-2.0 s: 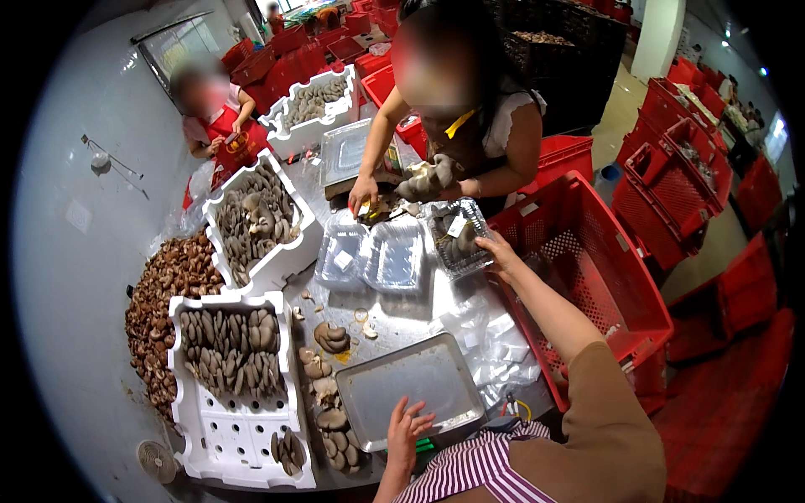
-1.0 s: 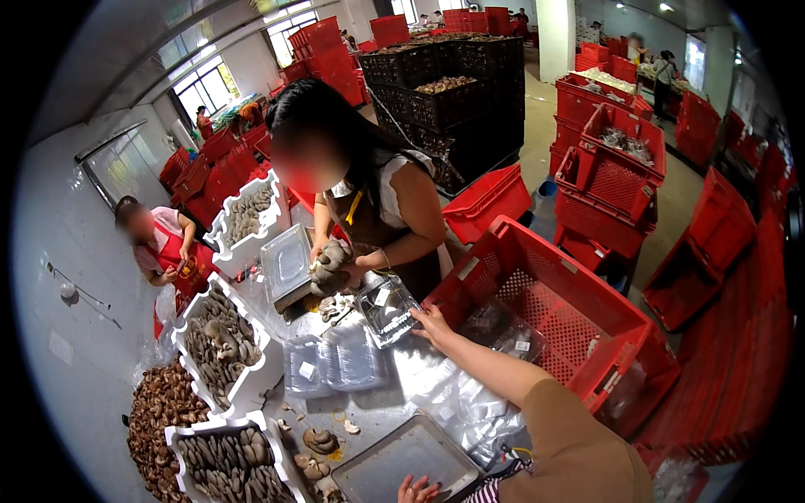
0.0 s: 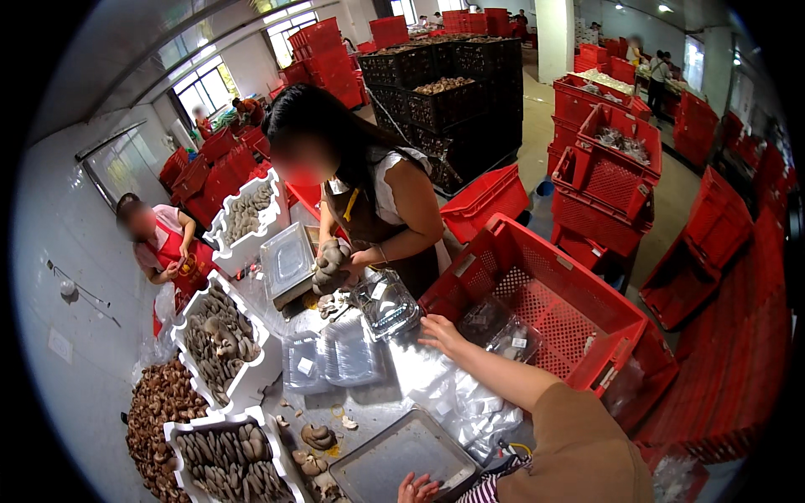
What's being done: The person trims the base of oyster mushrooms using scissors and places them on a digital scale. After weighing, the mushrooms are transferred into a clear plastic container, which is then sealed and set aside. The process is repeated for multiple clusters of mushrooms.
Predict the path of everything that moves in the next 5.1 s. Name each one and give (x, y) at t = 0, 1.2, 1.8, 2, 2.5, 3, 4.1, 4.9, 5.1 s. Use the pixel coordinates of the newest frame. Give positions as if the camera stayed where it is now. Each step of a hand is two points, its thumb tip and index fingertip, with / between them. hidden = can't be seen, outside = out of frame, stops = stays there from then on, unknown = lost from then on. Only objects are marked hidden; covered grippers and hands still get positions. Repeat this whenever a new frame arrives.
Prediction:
empty clear clamshell container: hidden hidden hidden (362, 338) (335, 363) (396, 460) (398, 468) stops
left hand: (410, 487)/(416, 476) (415, 495)/outside outside outside outside outside outside outside outside
right hand: (422, 318)/(426, 316) (399, 362)/(398, 358) (373, 355)/(374, 351) (371, 352)/(373, 350) (337, 365)/(341, 361) (436, 484)/(435, 482) outside stops

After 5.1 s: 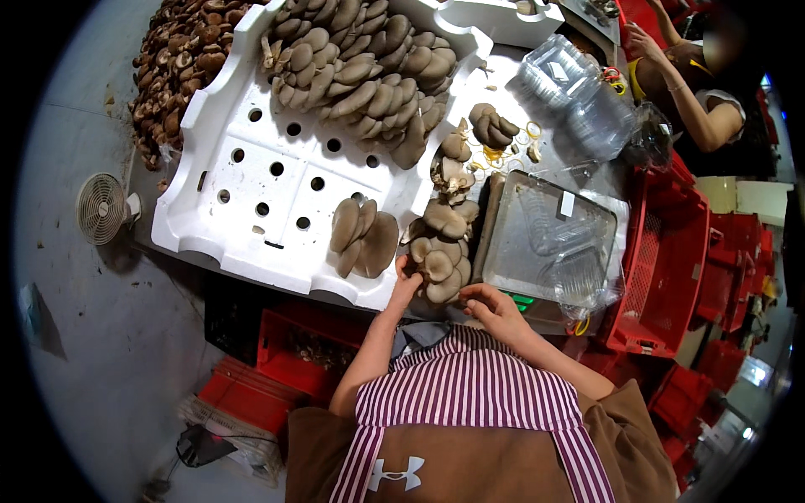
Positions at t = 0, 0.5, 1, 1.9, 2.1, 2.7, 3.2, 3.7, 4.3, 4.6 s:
large oyster mushroom cluster: (439, 268) (426, 277) (416, 302) (493, 365) (505, 370) (528, 316) (518, 337) (483, 354) (475, 349) (482, 334)
scissors with red and yellow handles: (577, 323) (577, 323) (577, 323) (577, 323) (577, 323) (577, 323) (577, 323) (577, 323) (574, 315) (568, 309)
left hand: (420, 272)/(412, 254) (401, 280)/(392, 257) (404, 293)/(408, 278) (487, 350)/(492, 322) (494, 355)/(503, 333) (444, 324)/(466, 298) (467, 351)/(465, 287) (420, 345)/(492, 296) (425, 315)/(477, 286) (425, 309)/(491, 272)
right hand: (470, 303)/(464, 293) (474, 299)/(467, 287) (582, 242)/(568, 225) (526, 293)/(472, 314) (537, 303)/(487, 325) (591, 281)/(529, 270) (581, 346)/(530, 285) (580, 363)/(584, 321) (581, 322)/(591, 311) (569, 317)/(580, 301)

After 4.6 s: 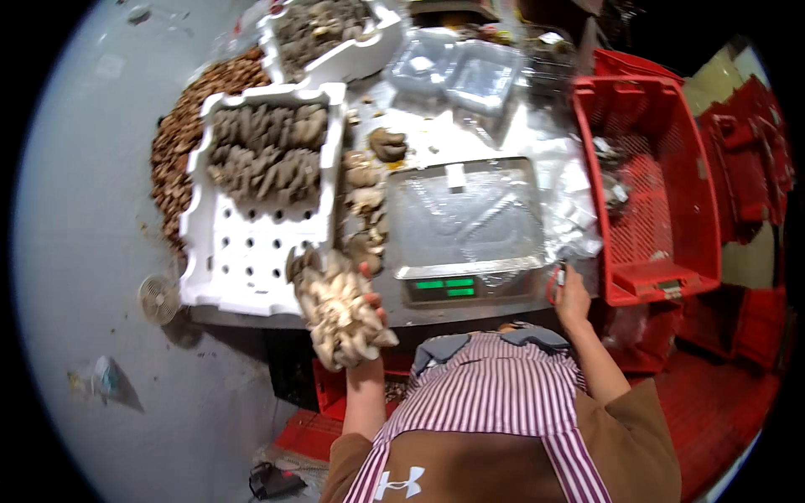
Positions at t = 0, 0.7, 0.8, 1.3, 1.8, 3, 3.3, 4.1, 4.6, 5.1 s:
large oyster mushroom cluster: (342, 312) (323, 277) (321, 281) (306, 289) (305, 288) (311, 300) (304, 300) (305, 297) (340, 282) (371, 311)
scissors with red and yellow handles: (558, 279) (419, 317) (381, 306) (346, 303) (349, 297) (342, 298) (364, 296) stops
left hand: (310, 303)/(356, 264) (277, 284)/(319, 245) (275, 285)/(314, 247) (265, 304)/(300, 264) (261, 296)/(289, 266) (268, 302)/(303, 279) (261, 302)/(300, 277) (267, 295)/(296, 264) (346, 314)/(325, 256) (320, 300)/(367, 297)
right hand: (562, 288)/(568, 266) (408, 329)/(413, 281) (378, 331)/(378, 280) (348, 314)/(338, 277) (356, 305)/(347, 277) (352, 298)/(342, 279) (352, 301)/(362, 303) (341, 275)/(333, 274) (386, 256)/(351, 265) (420, 260)/(378, 271)

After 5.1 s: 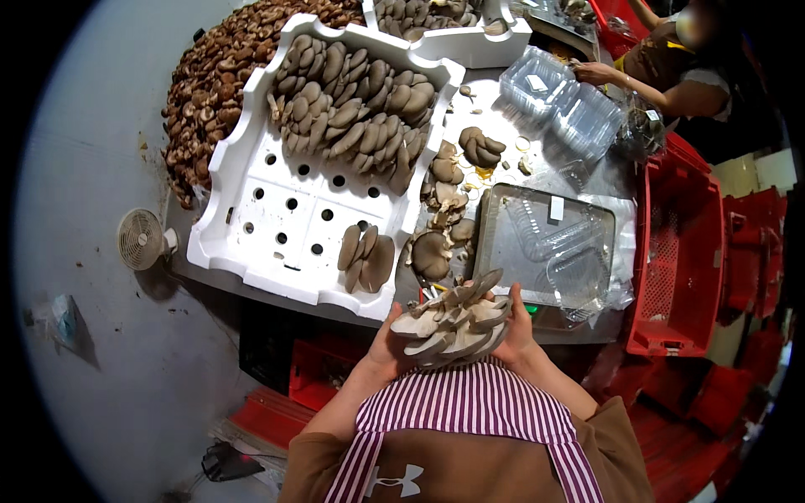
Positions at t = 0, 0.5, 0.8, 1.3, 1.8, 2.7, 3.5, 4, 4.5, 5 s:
large oyster mushroom cluster: (453, 323) (466, 334) (474, 328) (473, 342) (471, 349) (460, 347) (457, 355) (460, 356) (451, 357) (443, 364)
left hand: (393, 299)/(440, 305) (401, 302)/(453, 310) (418, 284)/(460, 304) (435, 286)/(468, 315) (426, 349)/(463, 320) (455, 354)/(466, 311) (451, 358)/(451, 301) (454, 359)/(446, 300) (443, 359)/(428, 298) (429, 365)/(410, 307)
right hand: (518, 283)/(473, 283) (536, 293)/(484, 302) (542, 287)/(497, 291) (528, 314)/(489, 298) (502, 362)/(471, 310) (474, 343)/(459, 310) (462, 338)/(453, 317) (463, 343)/(449, 319) (452, 336)/(440, 318) (431, 327)/(432, 319)

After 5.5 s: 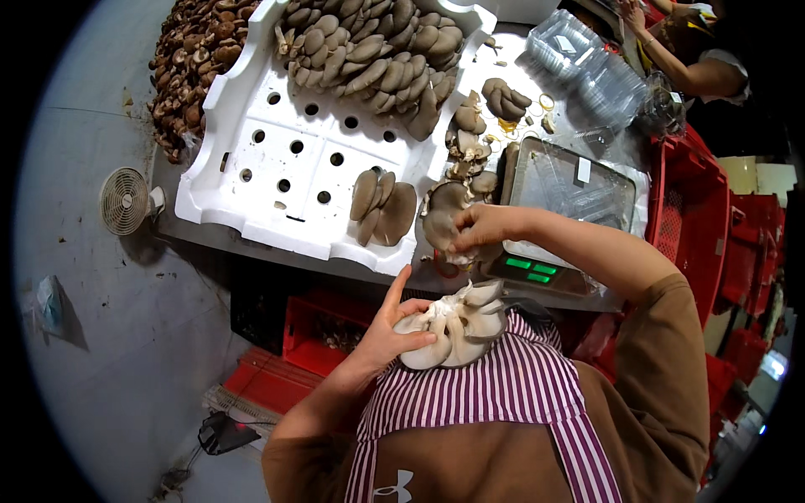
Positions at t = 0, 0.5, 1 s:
large oyster mushroom cluster: (453, 329) (418, 296) (447, 289)
small oyster mushroom piece: (445, 234) (445, 207) (511, 191)
left hand: (435, 339)/(408, 269) (436, 300)/(450, 284) (461, 282)/(472, 263)
right hand: (453, 251)/(459, 249) (460, 249)/(461, 232) (505, 304)/(470, 229)

